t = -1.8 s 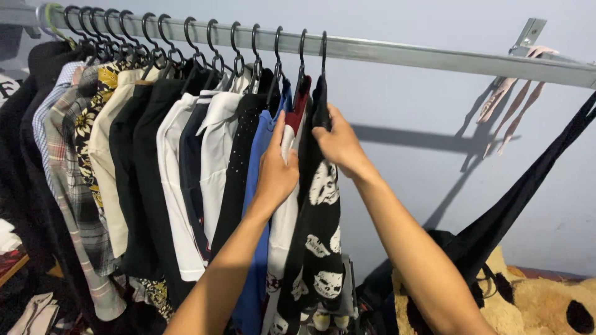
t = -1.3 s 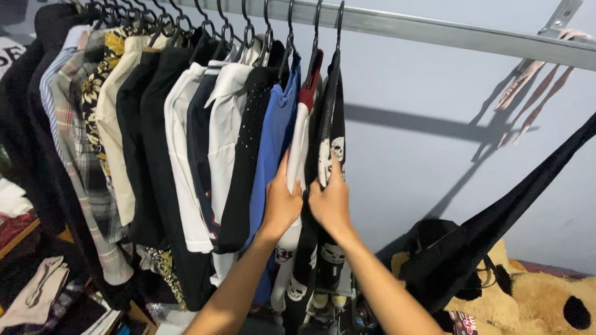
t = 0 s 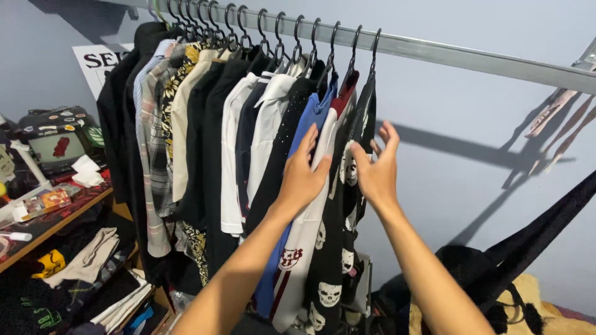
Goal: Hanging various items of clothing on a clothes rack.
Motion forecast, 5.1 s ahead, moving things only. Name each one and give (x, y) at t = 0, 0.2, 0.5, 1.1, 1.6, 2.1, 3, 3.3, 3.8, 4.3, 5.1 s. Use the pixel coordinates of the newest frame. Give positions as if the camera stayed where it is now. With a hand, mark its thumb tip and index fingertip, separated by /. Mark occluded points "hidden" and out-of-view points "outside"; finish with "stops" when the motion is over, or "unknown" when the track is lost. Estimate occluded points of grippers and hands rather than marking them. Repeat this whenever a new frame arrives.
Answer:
black skull-print sweater on hanger: (343, 209) (343, 208) (341, 207) (348, 211) (342, 204) (345, 184) (345, 184) (345, 184) (345, 184) hidden hidden
white and maroon sweater on hanger: (307, 214) (304, 215) (305, 210) (314, 213) (310, 171) (310, 171) (310, 171) (310, 171) (310, 171) hidden hidden
left hand: (329, 159)/(312, 126) (332, 131)/(319, 99) (333, 122)/(321, 109) (333, 122)/(322, 135) (324, 129)/(311, 112) (320, 186)/(339, 185) (357, 224)/(376, 216) (386, 251)/(405, 240) outside outside unknown
right hand: (355, 146)/(386, 123) (341, 122)/(375, 97) (351, 127)/(357, 99) (367, 135)/(371, 108) (351, 132)/(364, 106) (390, 181)/(392, 164) (422, 260)/(428, 244) (464, 313)/(475, 296) outside unknown

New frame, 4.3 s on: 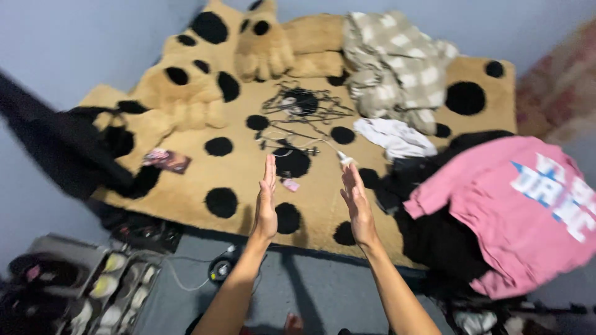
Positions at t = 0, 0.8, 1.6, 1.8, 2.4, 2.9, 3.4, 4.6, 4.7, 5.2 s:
pink zip hoodie with white lettering: (526, 207) (526, 207) (526, 207) (526, 207) (526, 207) (514, 171) (504, 178) (466, 176) (465, 176) (451, 181)
left hand: (261, 182)/(269, 156) (420, 134)/(426, 124) (500, 100)/(503, 98) (504, 96)/(502, 97) (528, 91)/(518, 85) (562, 89)/(541, 68) (555, 105)/(559, 97) (540, 123)/(517, 98) (523, 124)/(513, 114) (494, 134)/(493, 138)
right hand: (356, 189)/(352, 166) (509, 183)/(503, 168) (581, 161)/(570, 154) (594, 154)/(582, 149) outside outside outside (540, 151)/(541, 145) (542, 153)/(542, 145) (547, 155)/(533, 149)

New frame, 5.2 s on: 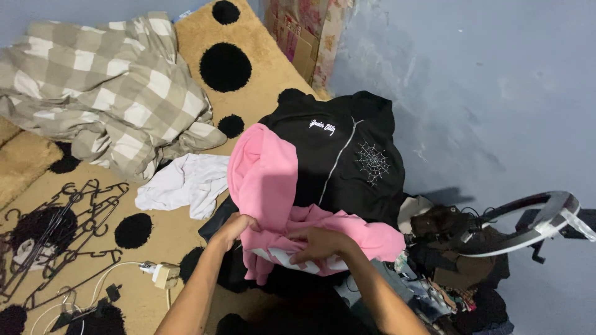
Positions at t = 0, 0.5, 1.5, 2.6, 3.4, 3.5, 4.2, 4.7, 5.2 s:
pink zip hoodie with white lettering: (293, 223) (294, 215) (269, 222) (277, 223) (290, 258) (291, 258) (292, 260) (290, 263) (278, 260)
black zip hoodie with spiderweb print: (345, 158) (345, 158) (330, 150) (317, 187) (292, 234) (291, 234) (290, 237) (292, 240) (290, 242)
black fur-hooded jacket with white letters: hidden hidden hidden (330, 124) (268, 137) (267, 137) (256, 126) (262, 130) (262, 134)
black garment with face print: hidden hidden hidden hidden (345, 161) (348, 159) (324, 173) (332, 186) (332, 187)
left hand: (253, 227)/(259, 228) (260, 212)/(266, 213) (232, 207)/(235, 203) (246, 169)/(227, 155) (257, 162)/(242, 164) (256, 162)/(241, 166) (265, 159)/(243, 155) (292, 173)/(247, 149) (285, 174)/(246, 159)
right hand: (293, 263)/(285, 248) (304, 220)/(302, 204) (316, 178)/(311, 169) (352, 150)/(357, 142) (361, 126)/(373, 117) (371, 124)/(387, 120) (308, 197)/(300, 195) (291, 210)/(286, 212) (298, 204)/(297, 189)

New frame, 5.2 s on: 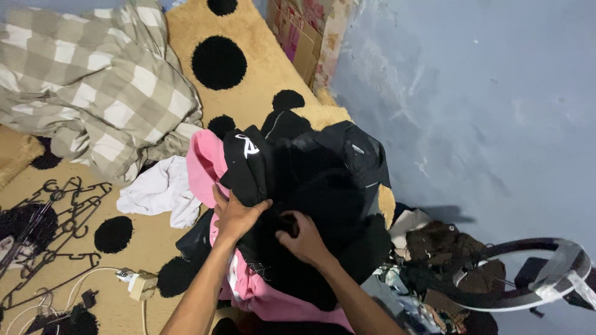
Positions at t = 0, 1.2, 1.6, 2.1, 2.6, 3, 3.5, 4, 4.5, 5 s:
pink zip hoodie with white lettering: (256, 293) (232, 266) (231, 272) (239, 279) (235, 302) outside outside outside outside outside
black zip hoodie with spiderweb print: (270, 273) (286, 253) (305, 233) (288, 245) stops
black fur-hooded jacket with white letters: (247, 166) (299, 175) outside stops
left hand: (270, 204)/(230, 184) (218, 235)/(210, 234) (214, 239)/(215, 238) (213, 245)/(223, 241) (213, 273)/(226, 266) (118, 321)/(135, 305) outside unknown
right hand: (281, 236)/(281, 219) (342, 209)/(370, 199) (259, 267)/(268, 233) (308, 221)/(324, 206) (242, 287)/(244, 272) (163, 300)/(159, 283) outside outside (58, 322)/(61, 290) (137, 313)/(118, 296)

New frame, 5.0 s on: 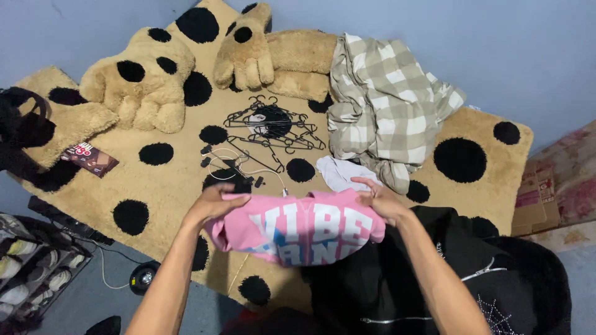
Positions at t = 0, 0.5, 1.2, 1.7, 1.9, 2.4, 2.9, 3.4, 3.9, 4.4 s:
pink zip hoodie with white lettering: (298, 228) (302, 251) (299, 238) (283, 208) (268, 207) (140, 201) (71, 198) (120, 169) (178, 180) (181, 191)
black plastic hanger: (257, 154) (257, 154) (257, 154) (257, 154) (257, 154) (257, 154) (257, 154) (257, 154) (252, 155) (253, 169)
left hand: (247, 201)/(232, 194) (243, 229)/(246, 231) (255, 243)/(251, 245) (223, 218)/(229, 216) (206, 217)/(213, 220) (23, 173)/(35, 171) outside (40, 125)/(41, 120) (146, 163)/(150, 169) (164, 183)/(165, 181)
right hand: (357, 204)/(350, 184) (341, 223)/(332, 228) (329, 220)/(325, 223) (315, 203)/(308, 179) (315, 206)/(304, 177) (231, 201)/(221, 162) (183, 183)/(185, 177) (210, 184)/(211, 173) (269, 166)/(272, 163) (267, 180)/(276, 176)

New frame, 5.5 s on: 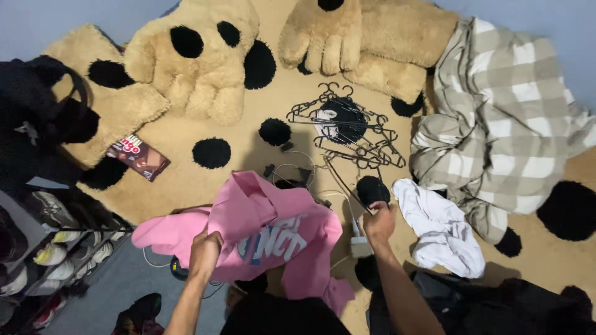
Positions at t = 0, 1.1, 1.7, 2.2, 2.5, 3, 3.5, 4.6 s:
pink zip hoodie with white lettering: (261, 234) (261, 256) (258, 277) (258, 277) (258, 277) (258, 277) (252, 278) (262, 237)
black plastic hanger: (354, 177) (382, 137) (297, 205) (318, 207) (300, 227) (310, 206) (264, 234) (339, 139)
left hand: (218, 236)/(222, 242) (197, 244)/(202, 247) (249, 219)/(236, 202) (252, 244)/(256, 247) (237, 249)/(239, 252) (216, 237)/(202, 218) (213, 261)/(216, 268) (190, 171)/(193, 152)
right hand: (362, 214)/(370, 211) (365, 175)/(366, 180) (323, 235)/(303, 239) (281, 275)/(271, 275) (335, 245)/(339, 224) (352, 215)/(350, 223) (284, 222)/(273, 218) (398, 171)/(391, 173)

